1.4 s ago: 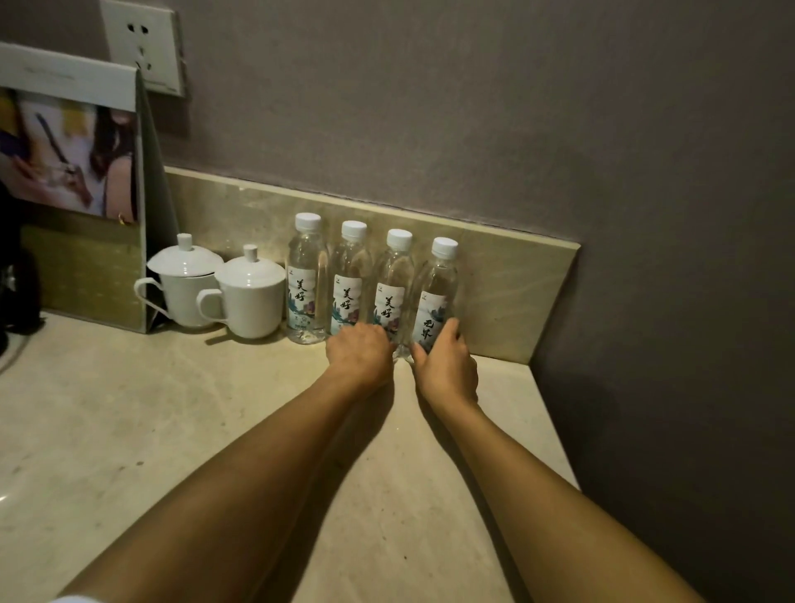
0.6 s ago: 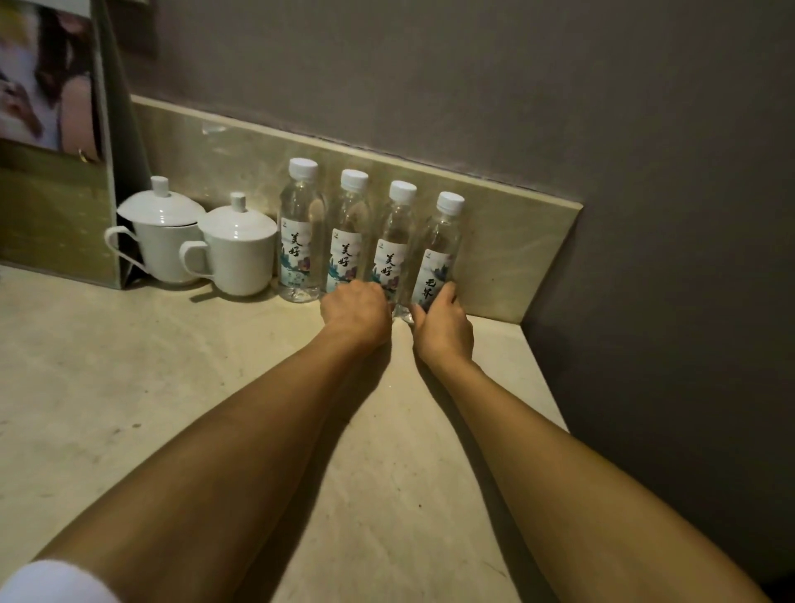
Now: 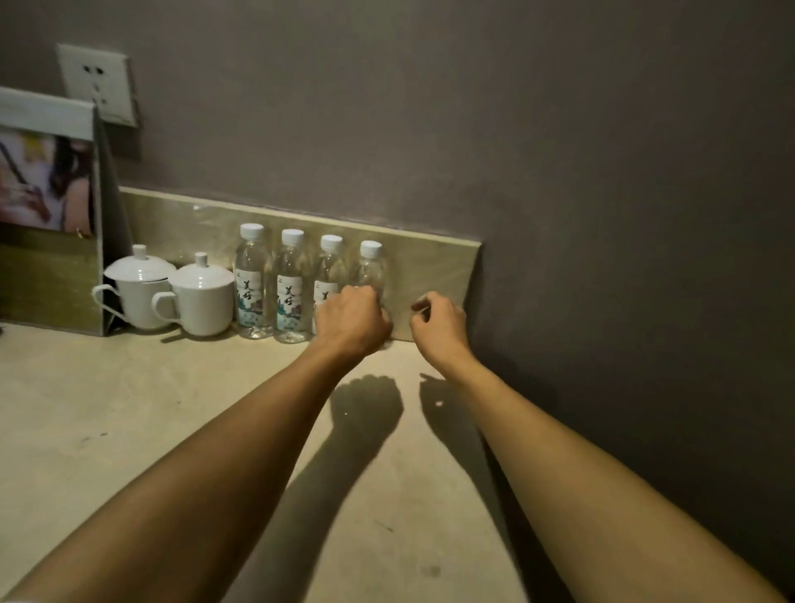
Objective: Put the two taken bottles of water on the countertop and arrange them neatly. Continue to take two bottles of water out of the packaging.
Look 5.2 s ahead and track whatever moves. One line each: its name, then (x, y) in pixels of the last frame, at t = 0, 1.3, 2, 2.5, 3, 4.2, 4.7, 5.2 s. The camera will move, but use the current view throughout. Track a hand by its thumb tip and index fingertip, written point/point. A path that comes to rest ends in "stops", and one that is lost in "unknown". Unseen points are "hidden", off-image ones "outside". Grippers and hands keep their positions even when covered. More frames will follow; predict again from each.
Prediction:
left hand: (378, 304)/(369, 311) outside outside outside outside outside outside outside
right hand: (420, 314)/(414, 308) outside outside outside outside outside outside outside

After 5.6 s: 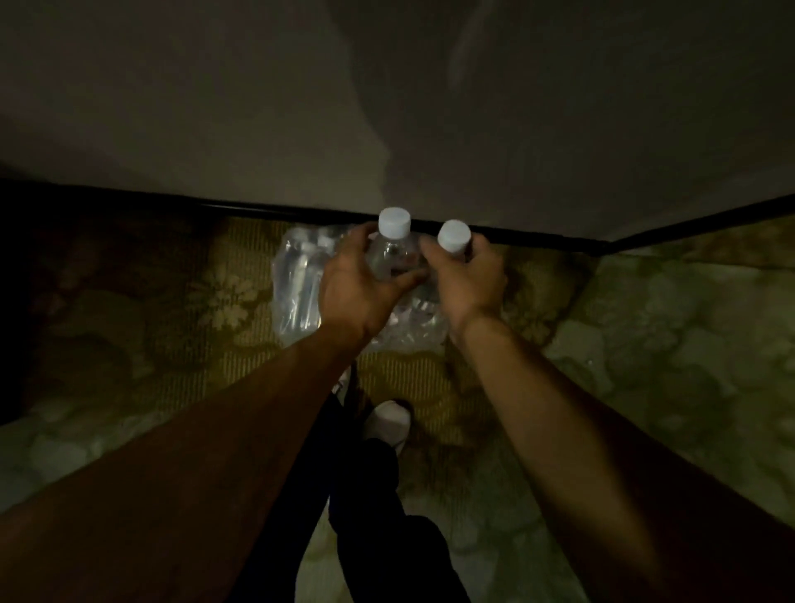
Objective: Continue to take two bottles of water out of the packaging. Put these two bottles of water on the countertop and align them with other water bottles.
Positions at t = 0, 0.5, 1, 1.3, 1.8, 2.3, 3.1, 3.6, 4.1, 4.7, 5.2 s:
clear water bottle with white cap: (394, 262) (443, 397) hidden hidden hidden hidden hidden hidden hidden hidden hidden
clear water bottle with white cap: (445, 269) (611, 382) hidden hidden hidden hidden hidden hidden hidden hidden hidden
left hand: (431, 266)/(381, 223) (599, 210)/(488, 189) unknown
right hand: (422, 235)/(440, 232) (668, 217)/(652, 200) unknown

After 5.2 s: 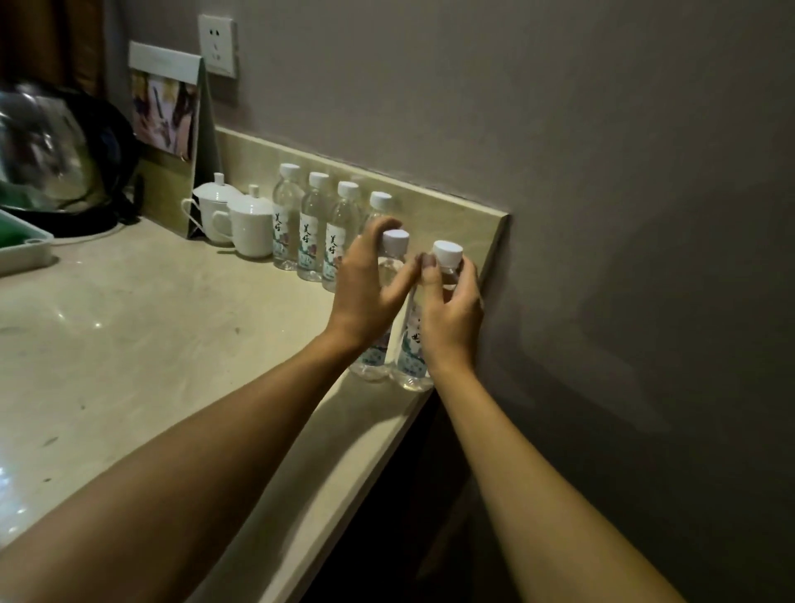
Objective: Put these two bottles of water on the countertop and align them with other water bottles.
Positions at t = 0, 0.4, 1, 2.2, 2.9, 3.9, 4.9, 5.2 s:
clear water bottle with white cap: (381, 308) (372, 294) (366, 290) (392, 267) (394, 261) stops
clear water bottle with white cap: (426, 320) (420, 313) (409, 306) (430, 280) (430, 275) stops
left hand: (422, 256)/(400, 225) (396, 322)/(382, 279) (382, 344)/(374, 303) (398, 308)/(376, 308) (400, 298)/(377, 300) stops
right hand: (427, 256)/(435, 257) (390, 332)/(413, 339) (381, 351)/(424, 347) (403, 316)/(440, 321) (407, 309)/(443, 314) stops

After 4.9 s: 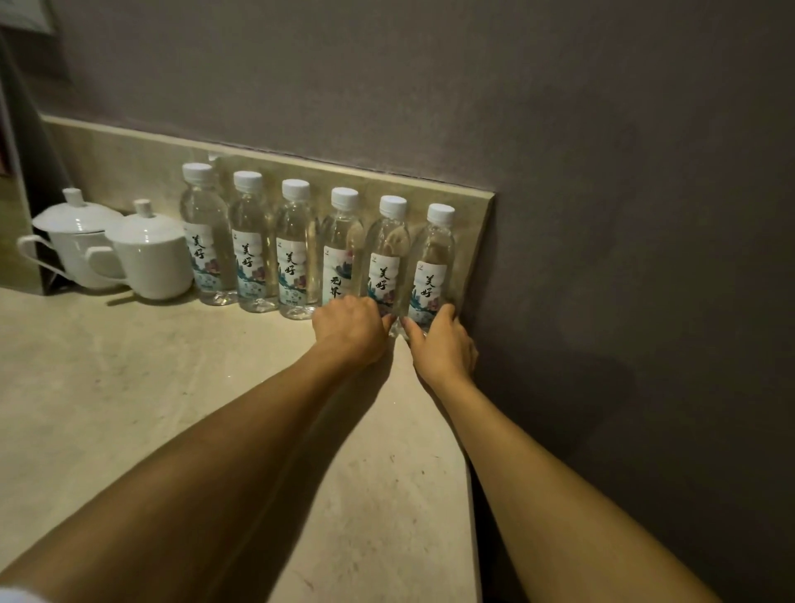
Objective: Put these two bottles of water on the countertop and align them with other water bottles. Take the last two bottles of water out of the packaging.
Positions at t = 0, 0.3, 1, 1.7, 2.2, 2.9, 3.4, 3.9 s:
left hand: (394, 310)/(360, 313) (393, 309)/(359, 317) (393, 310)/(362, 316) (399, 317)/(370, 322) (518, 315)/(497, 318) outside outside outside
right hand: (408, 316)/(440, 312) (407, 316)/(439, 311) (405, 316)/(434, 313) (405, 320)/(443, 308) (571, 341)/(563, 328) outside outside outside

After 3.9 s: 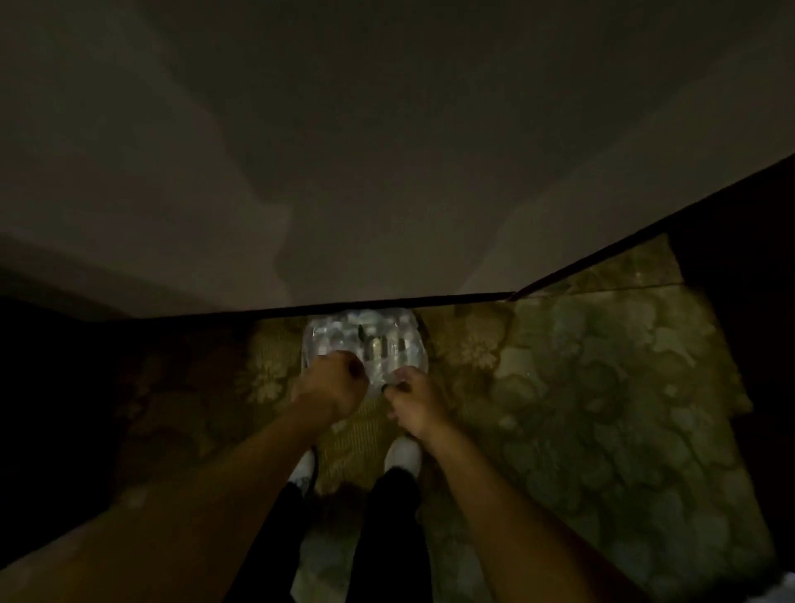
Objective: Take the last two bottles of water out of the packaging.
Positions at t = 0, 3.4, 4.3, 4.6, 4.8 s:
clear water bottle with white cap: hidden hidden (372, 334) (385, 334) (400, 331)
clear water bottle with white cap: hidden (362, 330) (395, 325) (408, 315) (418, 300)
left hand: (360, 370)/(362, 378) (358, 343)/(341, 334) (374, 315)/(359, 310) (369, 306)/(359, 305) (368, 293)/(372, 297)
right hand: (385, 386)/(386, 372) (360, 336)/(364, 340) (393, 328)/(407, 329) (417, 328)/(420, 325) (438, 317)/(436, 311)

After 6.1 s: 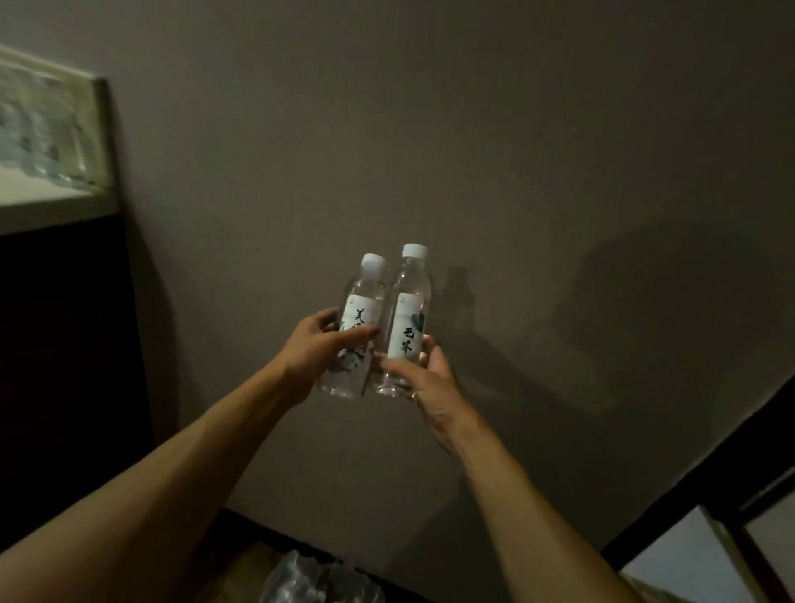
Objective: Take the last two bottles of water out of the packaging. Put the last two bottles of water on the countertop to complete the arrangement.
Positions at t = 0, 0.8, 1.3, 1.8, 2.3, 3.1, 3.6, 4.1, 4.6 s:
clear water bottle with white cap: (356, 327) (69, 170) outside outside outside outside outside outside outside
clear water bottle with white cap: (404, 323) (141, 159) outside outside outside outside outside outside outside
left hand: (374, 329)/(367, 319) (83, 186)/(86, 155) outside outside outside outside outside outside outside
right hand: (380, 363)/(401, 337) (92, 188)/(159, 184) outside outside outside outside outside outside outside

